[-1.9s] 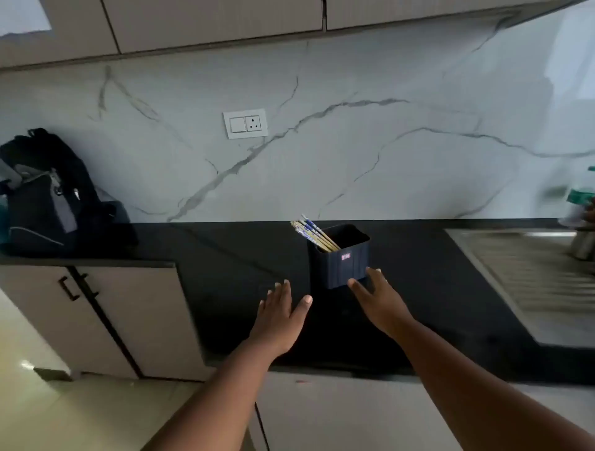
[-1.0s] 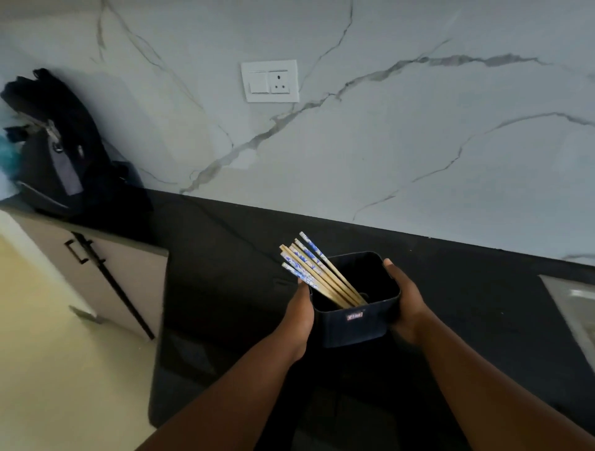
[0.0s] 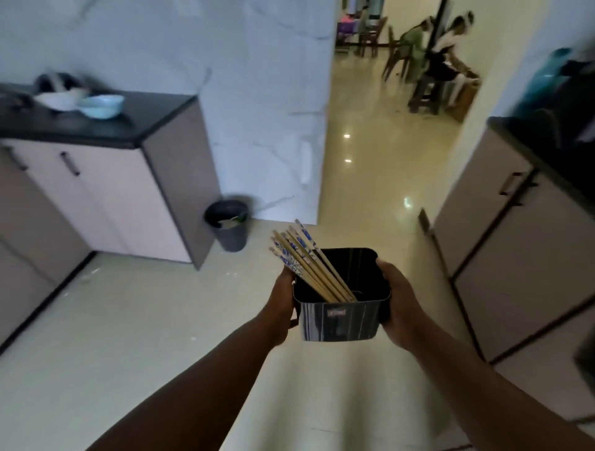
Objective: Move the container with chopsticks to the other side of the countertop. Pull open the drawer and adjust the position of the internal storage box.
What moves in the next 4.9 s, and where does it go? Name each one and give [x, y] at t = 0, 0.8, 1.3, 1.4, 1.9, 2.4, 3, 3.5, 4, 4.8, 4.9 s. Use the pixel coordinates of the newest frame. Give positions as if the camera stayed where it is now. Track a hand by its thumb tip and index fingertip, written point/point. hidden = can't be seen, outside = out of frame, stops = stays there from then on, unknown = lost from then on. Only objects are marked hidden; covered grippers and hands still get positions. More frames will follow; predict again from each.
dark plastic container: [340, 296] outside outside outside outside outside outside outside stops
left hand: [293, 263]/[315, 279] outside outside outside unknown
right hand: [377, 261]/[349, 266] outside outside outside outside outside outside outside outside outside outside

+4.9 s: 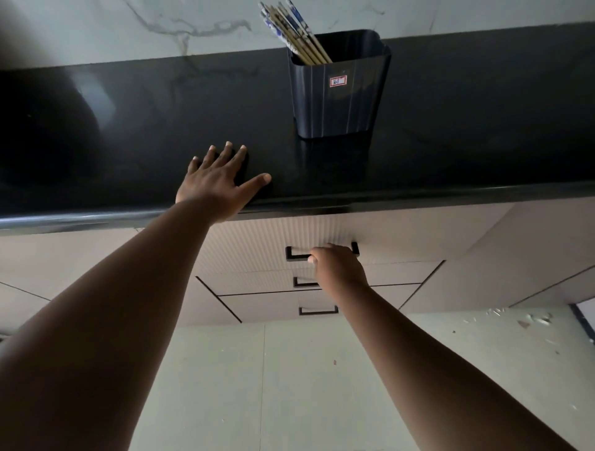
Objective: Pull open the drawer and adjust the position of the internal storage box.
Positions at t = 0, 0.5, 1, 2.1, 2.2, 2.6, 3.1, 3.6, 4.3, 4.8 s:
beige drawer with black handle: [322, 245] [332, 313] [336, 353] [328, 356] stops
white slotted storage box: hidden [337, 259] [337, 259] [337, 259] [337, 259] [333, 265] [318, 287] [310, 286] [319, 274] [319, 274]
left hand: [267, 176]/[242, 144] [268, 177]/[244, 146] [266, 175]/[243, 145] [265, 174]/[242, 144] [263, 173]/[242, 144] [289, 264]/[282, 227] [245, 244]/[263, 268] [241, 287]/[240, 267] [262, 321]/[236, 260] [262, 315]/[238, 251]
right hand: [320, 255]/[316, 256] [340, 376]/[324, 368] [315, 396]/[313, 382] [339, 312]/[325, 244] [333, 300]/[336, 233] [394, 248]/[391, 269] [392, 237]/[378, 272] [376, 265]/[385, 266] [366, 303]/[372, 276] [363, 285]/[370, 257]

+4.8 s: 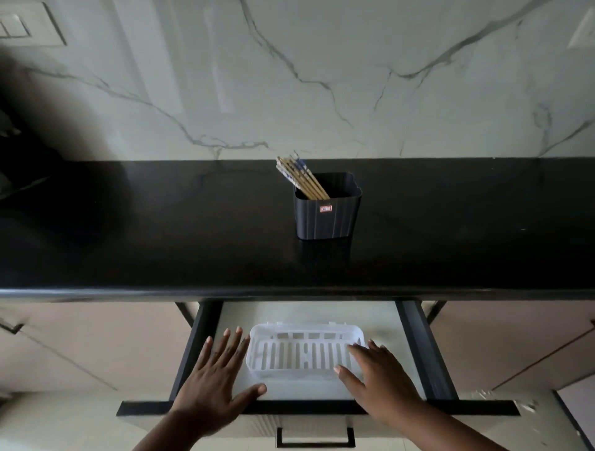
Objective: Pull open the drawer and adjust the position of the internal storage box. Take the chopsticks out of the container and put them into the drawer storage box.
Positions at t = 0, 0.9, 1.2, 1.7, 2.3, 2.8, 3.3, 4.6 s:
pair of blue-patterned wooden chopsticks: hidden hidden hidden hidden [298, 195] [291, 119] [293, 131] [304, 158]
left hand: [261, 384]/[246, 330] [305, 187]/[302, 185] [313, 206]/[309, 193] [296, 221]/[270, 195] [281, 214]/[258, 193] [298, 59]/[303, 53] [300, 71]/[306, 64] [303, 222]/[323, 209]
right hand: [338, 364]/[346, 340] [351, 189]/[361, 189] [342, 206]/[340, 202] [299, 206]/[300, 199] [302, 202]/[304, 205] [285, 107]/[286, 106] [289, 115]/[287, 113] [297, 106]/[293, 112]

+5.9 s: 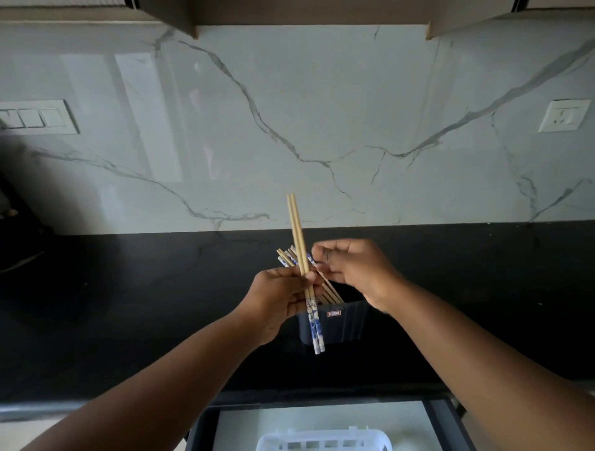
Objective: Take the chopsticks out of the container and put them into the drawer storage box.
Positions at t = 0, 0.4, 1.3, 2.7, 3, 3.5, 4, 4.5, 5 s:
pair of blue-patterned wooden chopsticks: [306, 274] [287, 282] outside hidden hidden hidden hidden hidden hidden
left hand: [313, 278]/[320, 277] [295, 284]/[301, 280] [264, 348]/[246, 319] [263, 346]/[245, 318] [264, 347]/[245, 316] [269, 353]/[252, 336] [239, 342]/[258, 345] [256, 326]/[249, 325] [264, 333]/[248, 330]
right hand: [314, 250]/[313, 247] [299, 337]/[300, 327] outside [295, 330]/[303, 330] [314, 278]/[310, 274] [308, 277]/[310, 272] [310, 276]/[311, 273] [315, 279]/[314, 273] [312, 281]/[314, 272]

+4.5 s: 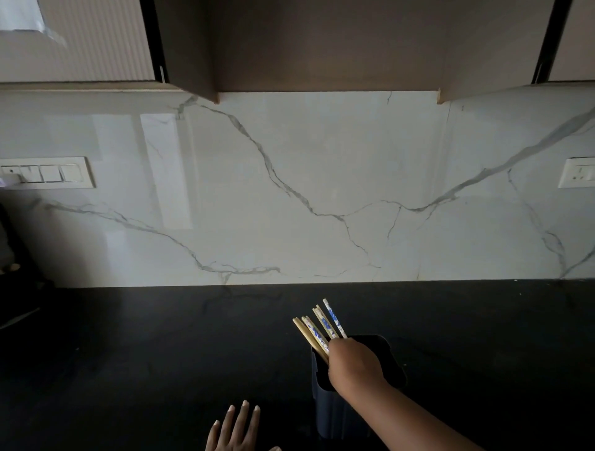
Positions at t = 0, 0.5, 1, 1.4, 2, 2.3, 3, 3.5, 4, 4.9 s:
pair of blue-patterned wooden chopsticks: hidden [329, 352] [356, 303] [354, 307] [348, 282] [353, 292] [351, 300] [356, 352] outside outside
left hand: [268, 419]/[258, 412] [277, 427]/[257, 418] [293, 373]/[283, 336] [352, 317]/[366, 319] [332, 286]/[353, 277] [343, 295]/[361, 289] [353, 305]/[362, 300] [354, 384]/[359, 375] outside/[265, 411] outside/[265, 409]
right hand: [336, 356]/[334, 346] [333, 358]/[334, 345] [351, 290]/[348, 289] [352, 277]/[346, 276] [375, 296]/[336, 279] [367, 302]/[331, 283] [366, 276]/[363, 268] [348, 360]/[349, 358] outside outside

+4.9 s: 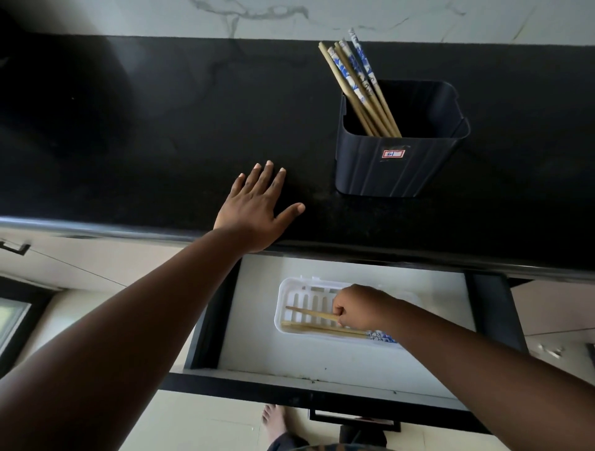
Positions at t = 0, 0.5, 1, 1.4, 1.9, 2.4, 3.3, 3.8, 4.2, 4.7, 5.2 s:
pair of blue-patterned wooden chopsticks: hidden hidden hidden hidden hidden [363, 100] outside outside outside [301, 15] [336, 47]
left hand: [299, 204]/[281, 165] [300, 202]/[282, 164] [299, 201]/[278, 161] [301, 203]/[278, 159] [305, 194]/[288, 160] [305, 197]/[297, 171] outside unknown
right hand: [344, 318]/[344, 321] [348, 309]/[336, 305] [361, 199]/[363, 198] [363, 100]/[362, 84] [364, 90]/[361, 78] [368, 99]/[367, 98] unknown

